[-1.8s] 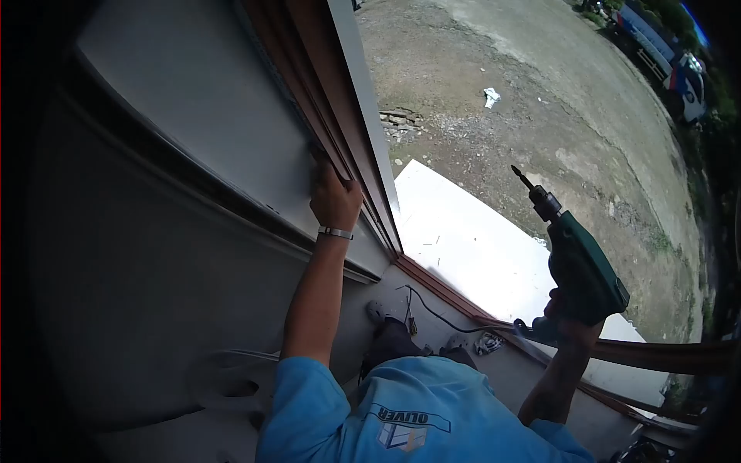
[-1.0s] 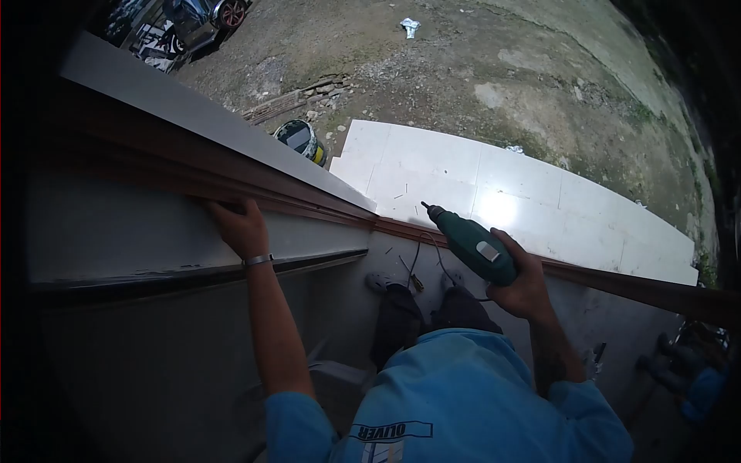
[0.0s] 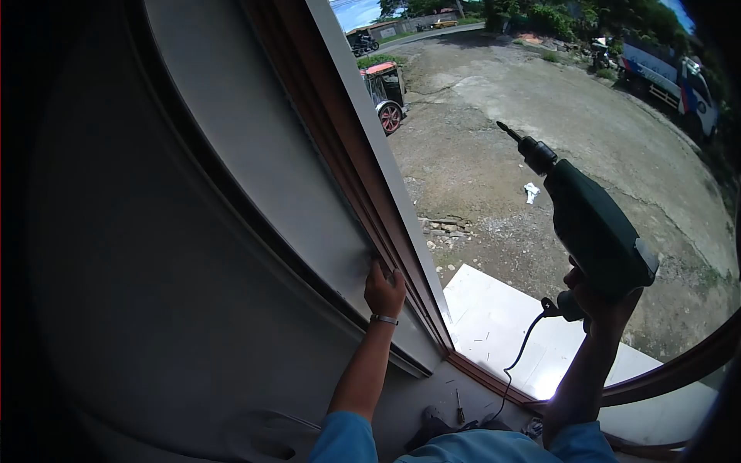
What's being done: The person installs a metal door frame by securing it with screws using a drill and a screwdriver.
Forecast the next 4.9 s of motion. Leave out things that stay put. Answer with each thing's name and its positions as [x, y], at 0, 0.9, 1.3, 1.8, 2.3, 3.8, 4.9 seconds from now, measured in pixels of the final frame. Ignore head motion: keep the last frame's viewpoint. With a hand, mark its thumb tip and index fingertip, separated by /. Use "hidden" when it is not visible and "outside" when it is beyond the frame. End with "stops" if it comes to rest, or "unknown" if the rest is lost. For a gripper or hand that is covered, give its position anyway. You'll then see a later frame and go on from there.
green corded electric drill: [596, 231] outside hidden hidden hidden hidden hidden
left hand: [397, 271]/[378, 258] [471, 179]/[462, 183] [332, 49]/[334, 68] [259, 35]/[237, 13] [263, 44]/[239, 19] [266, 43]/[235, 16] outside
right hand: [578, 281]/[605, 238] outside outside outside outside unknown

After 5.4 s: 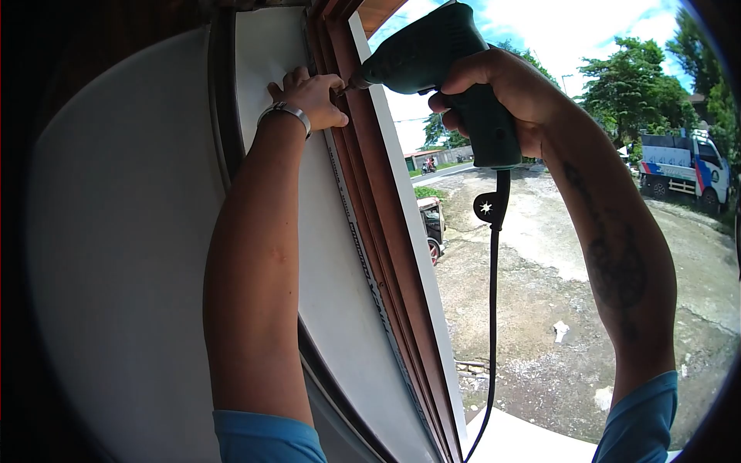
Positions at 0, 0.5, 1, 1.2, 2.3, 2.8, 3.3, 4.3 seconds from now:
green corded electric drill: [431, 53] [425, 51] [440, 51] [449, 56] [451, 47] [473, 46] [623, 198] outside
small metal screw: hidden hidden [339, 94] [340, 93] [348, 89] [348, 80] [303, 138] hidden
left hand: [339, 124]/[334, 88] [339, 123]/[335, 89] [337, 117]/[336, 92] [342, 96]/[339, 89] [349, 93]/[346, 90] [354, 82]/[350, 76] [307, 130]/[313, 126] outside
right hand: [443, 86]/[439, 84] [441, 80]/[439, 83] [458, 83]/[447, 82] [468, 86]/[453, 85] [466, 81]/[461, 80] [498, 87]/[480, 79] [653, 279]/[614, 223] outside

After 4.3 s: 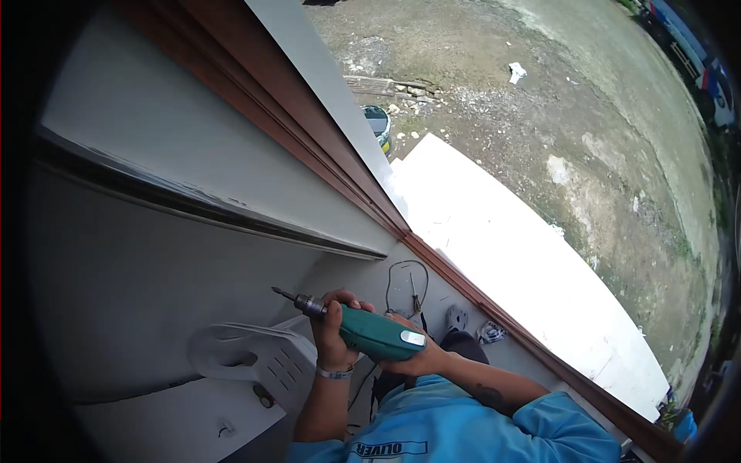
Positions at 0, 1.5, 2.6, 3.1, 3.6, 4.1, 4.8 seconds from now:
green corded electric drill: [373, 332] [388, 298] hidden hidden hidden hidden hidden
yellow and black screwdriver: [416, 301] [450, 252] hidden hidden hidden hidden hidden
left hand: [334, 307]/[348, 294] [389, 290]/[383, 279] unknown
right hand: [386, 367]/[378, 325] [441, 271]/[447, 250] unknown

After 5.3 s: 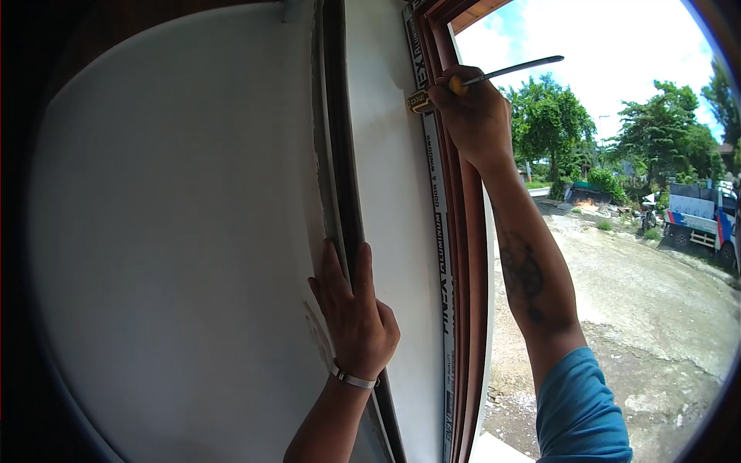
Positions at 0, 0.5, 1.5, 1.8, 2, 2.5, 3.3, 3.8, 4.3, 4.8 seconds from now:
yellow and black screwdriver: [461, 84] [488, 133] [534, 155] [464, 136] [470, 186] [482, 287] [488, 327] [491, 320] [518, 195] outside
left hand: [370, 298]/[361, 241] [402, 264]/[407, 224] [396, 223]/[390, 186] stops
right hand: [435, 89]/[445, 78] [462, 137]/[470, 122] [510, 157]/[517, 140] [448, 148]/[455, 130] [452, 190]/[457, 176] [457, 284]/[469, 265] [463, 321]/[484, 309] [459, 312]/[480, 301] [482, 183]/[497, 166] [410, 2]/outside

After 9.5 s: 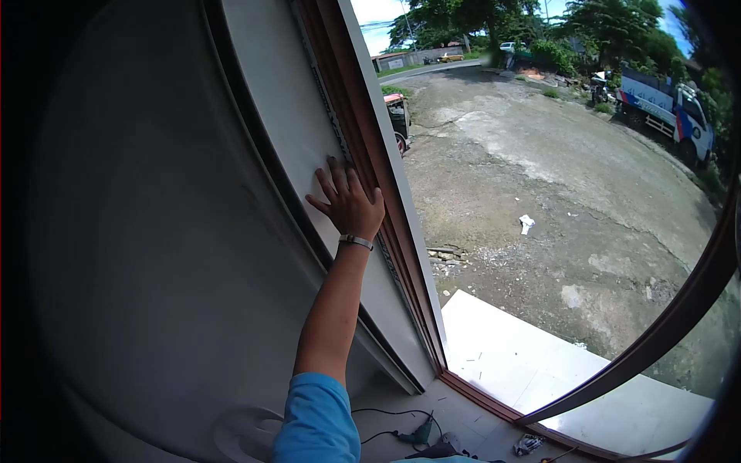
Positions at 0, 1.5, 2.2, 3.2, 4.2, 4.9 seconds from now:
yellow and black screwdriver: hidden [539, 417] [538, 437] [550, 451] hidden [541, 456]

